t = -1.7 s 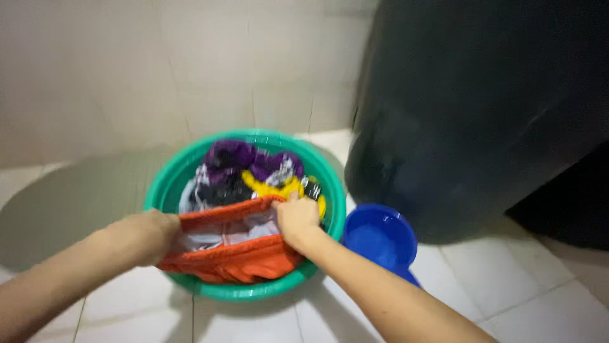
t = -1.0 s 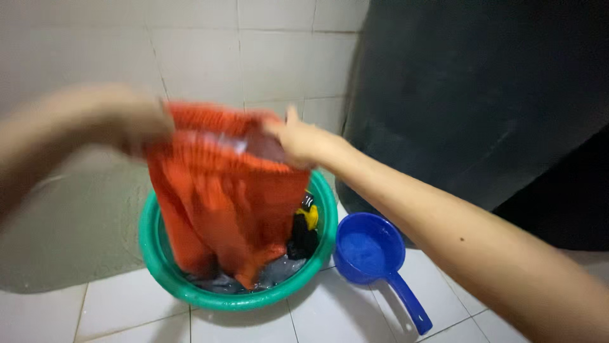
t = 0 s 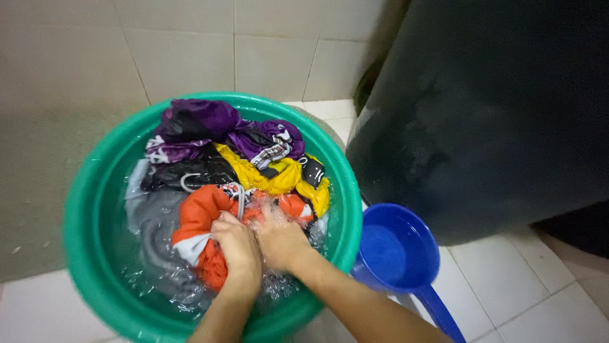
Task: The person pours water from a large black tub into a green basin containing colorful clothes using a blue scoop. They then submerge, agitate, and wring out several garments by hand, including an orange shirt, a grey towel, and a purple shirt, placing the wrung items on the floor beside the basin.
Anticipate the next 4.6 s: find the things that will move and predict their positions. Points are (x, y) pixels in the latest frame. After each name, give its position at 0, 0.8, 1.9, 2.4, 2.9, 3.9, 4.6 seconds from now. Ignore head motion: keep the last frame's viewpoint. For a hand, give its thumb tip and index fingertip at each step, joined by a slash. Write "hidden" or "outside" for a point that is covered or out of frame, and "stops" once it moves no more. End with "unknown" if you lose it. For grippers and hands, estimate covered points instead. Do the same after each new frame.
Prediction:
orange shorts: (224, 224) (238, 151) (244, 223) (227, 215) (236, 10) outside (226, 189)
left hand: (235, 230)/(222, 230) outside (235, 249)/(242, 222) (171, 187)/(166, 191) unknown
right hand: (263, 247)/(256, 223) (352, 118)/(354, 105) (248, 261)/(254, 223) (293, 205)/(286, 190) outside (269, 107)/(274, 85) (261, 138)/(244, 119)

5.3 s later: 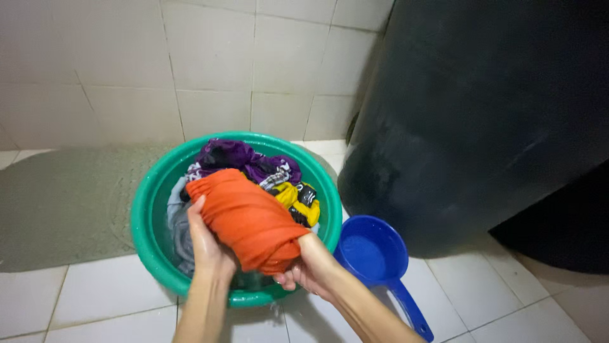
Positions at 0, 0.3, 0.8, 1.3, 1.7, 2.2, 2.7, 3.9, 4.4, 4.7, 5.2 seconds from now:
orange shorts: (247, 221) (233, 241) (228, 240) (242, 239) (254, 225) (240, 235) (237, 224) (110, 130) (150, 178) (131, 169) (56, 158)
left hand: (202, 200)/(227, 186) (190, 206)/(239, 182) (199, 218)/(238, 199) (241, 212)/(263, 209) (213, 217)/(222, 212) (238, 205)/(238, 196) (253, 205)/(239, 184) (48, 152)/(66, 129) (159, 214)/(115, 207) (113, 163)/(122, 169) outside
right hand: (287, 223)/(265, 241) (266, 242)/(229, 271) (248, 259)/(264, 246) (226, 225)/(237, 211) (284, 184)/(283, 186) (262, 226)/(237, 230) (252, 216)/(221, 223) (229, 155)/(220, 171) (259, 251)/(266, 253) (225, 239)/(246, 210) (58, 132)/(127, 97)

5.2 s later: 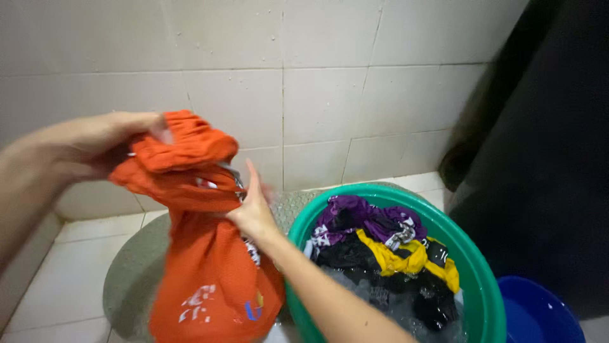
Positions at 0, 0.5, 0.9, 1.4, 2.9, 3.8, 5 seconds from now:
orange shorts: (209, 233) (226, 272) (208, 268) (220, 269) (214, 264) (220, 237) (199, 265)
left hand: (163, 136)/(172, 138) (151, 223)/(182, 192) (204, 221)/(206, 191) (213, 264)/(185, 267) (204, 255)/(214, 257) (216, 229)/(234, 228) (197, 273)/(219, 264)
right hand: (210, 209)/(251, 162) (237, 246)/(226, 250) (233, 235)/(227, 246) (226, 285)/(257, 266) (227, 261)/(218, 255) (195, 294)/(162, 302) (180, 312)/(165, 286)

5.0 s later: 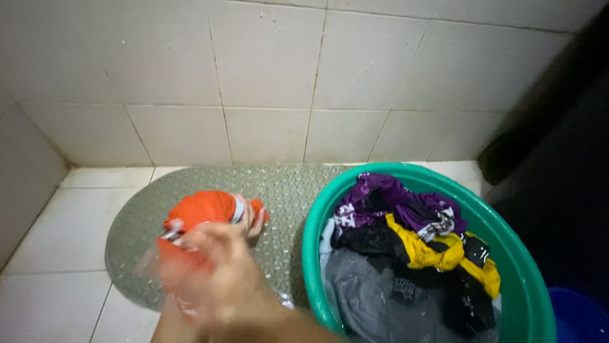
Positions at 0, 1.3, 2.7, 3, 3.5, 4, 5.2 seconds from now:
orange shorts: (205, 229) (234, 246) (251, 220) (255, 226) stops
grey pants with elastic waistband: (381, 297) (381, 297) (381, 297) (372, 311) (394, 313) (475, 294) (435, 311)
left hand: (202, 235)/(225, 229) (284, 291)/(282, 288) (239, 265)/(242, 234) (364, 267)/(374, 248) (339, 291)/(339, 272) (365, 202)/(367, 216) (338, 270)/(313, 260)
right hand: (182, 288)/(165, 256) (229, 191)/(236, 192) (378, 218)/(372, 218) outside/(381, 298) (387, 330)/(377, 321) (465, 220)/(451, 221) (515, 287)/(506, 277)

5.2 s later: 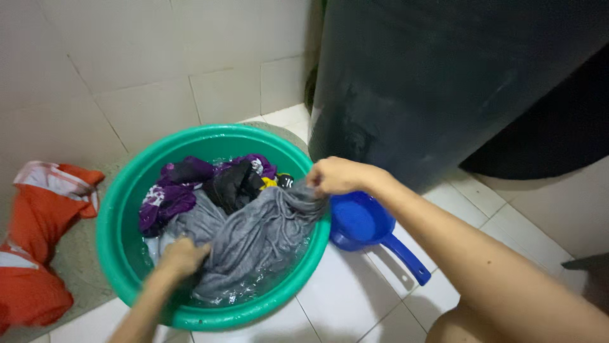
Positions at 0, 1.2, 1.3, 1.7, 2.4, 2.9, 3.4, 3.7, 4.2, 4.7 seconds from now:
grey pants with elastic waistband: (249, 238) (255, 205) (263, 213) (259, 215) (251, 216) (261, 219) (277, 182) (300, 175) (277, 161) (235, 190)
left hand: (207, 243)/(184, 245) (159, 195)/(164, 204) (181, 223)/(182, 237) (194, 241)/(192, 242) (199, 193)/(199, 202) (234, 198)/(241, 203) (266, 157)/(250, 136) (290, 187)/(273, 158) (194, 47)/(206, 57) (115, 125)/(97, 123)
right hand: (319, 195)/(317, 190) (280, 125)/(280, 112) (300, 139)/(304, 127) (223, 234)/(226, 226) (251, 162)/(247, 153) (247, 164)/(242, 158) (312, 76)/(291, 43) (353, 65)/(343, 45) (346, 94)/(341, 95) (298, 103)/(297, 116)

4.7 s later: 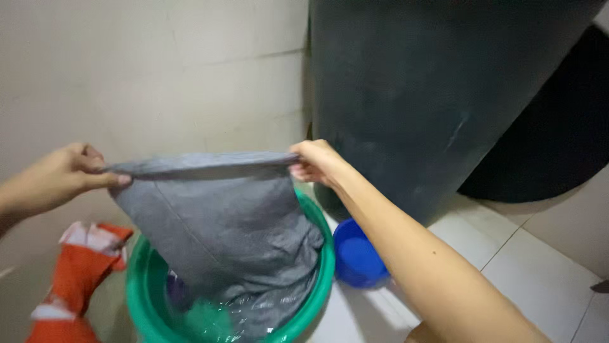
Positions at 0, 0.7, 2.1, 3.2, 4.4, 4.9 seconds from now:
grey pants with elastic waistband: (233, 229) (248, 252) (238, 247) (221, 235) (225, 219) (223, 238)
left hand: (130, 183)/(115, 183) (220, 267)/(219, 265) (180, 241)/(184, 240) (112, 208)/(135, 209) (146, 140)/(162, 149) (157, 210)/(142, 184)
right hand: (286, 149)/(287, 159) (269, 281)/(260, 263) (197, 280)/(208, 265) (283, 183)/(288, 167) (260, 204)/(267, 202) (273, 186)/(258, 186)

